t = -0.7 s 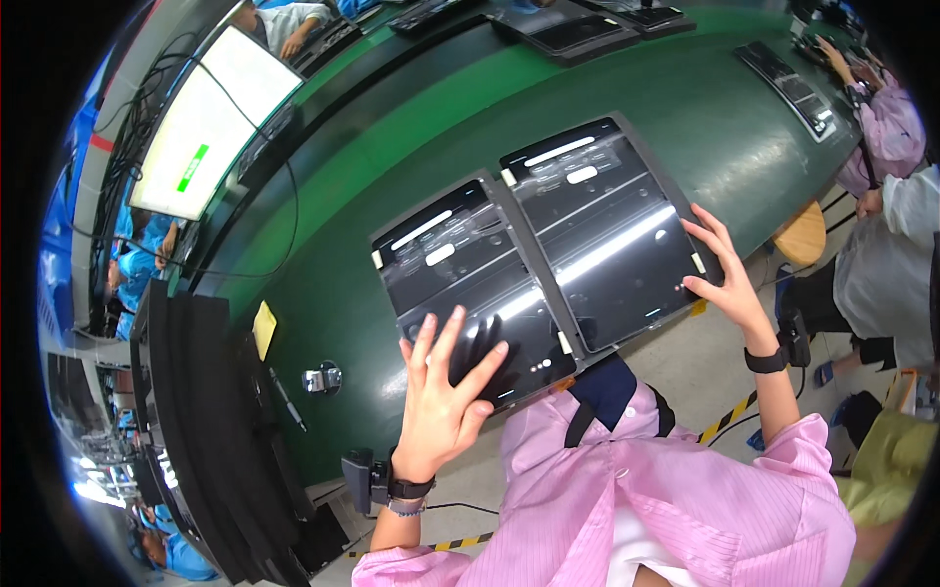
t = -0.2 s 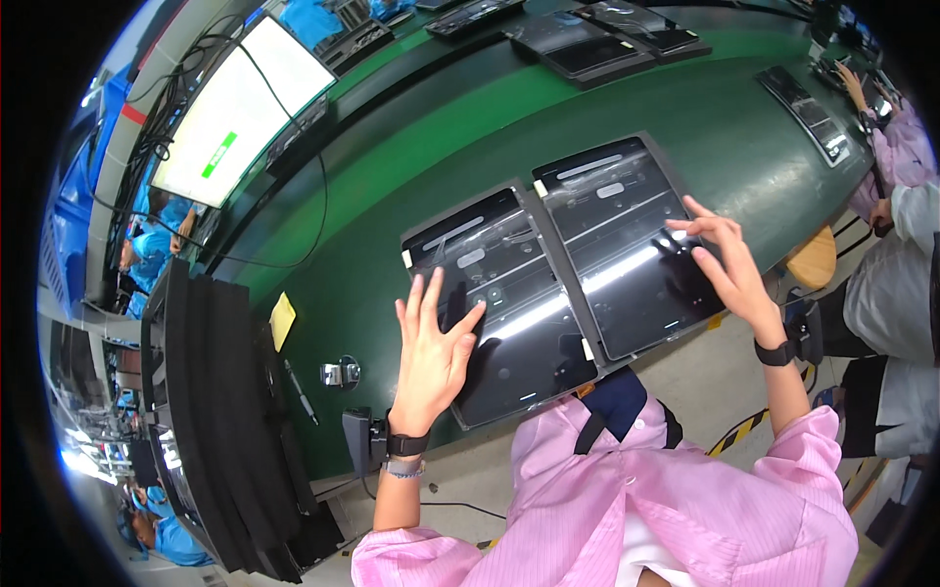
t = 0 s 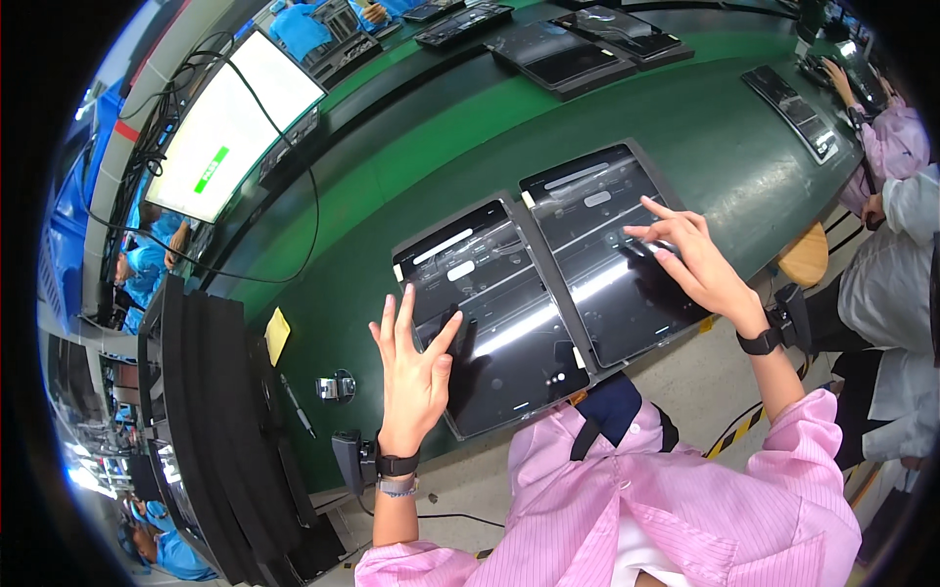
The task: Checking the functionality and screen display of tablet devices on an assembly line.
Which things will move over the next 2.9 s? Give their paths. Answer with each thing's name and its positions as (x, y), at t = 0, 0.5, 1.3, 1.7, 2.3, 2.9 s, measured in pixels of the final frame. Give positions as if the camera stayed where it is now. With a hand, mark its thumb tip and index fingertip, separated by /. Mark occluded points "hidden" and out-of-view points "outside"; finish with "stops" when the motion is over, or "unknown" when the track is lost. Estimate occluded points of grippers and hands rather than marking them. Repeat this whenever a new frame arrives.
small yellow plug-in dongle: (705, 324) (705, 324) (705, 324) (705, 326) (612, 404) (770, 363)
small orange-yellow plug-in dongle: (577, 398) (577, 398) (577, 398) (577, 398) (581, 397) (767, 342)
right hand: (664, 250)/(654, 238) (688, 244)/(676, 231) (741, 301)/(731, 300) (704, 316)/(695, 332) (583, 397)/(587, 383) (743, 334)/(728, 340)

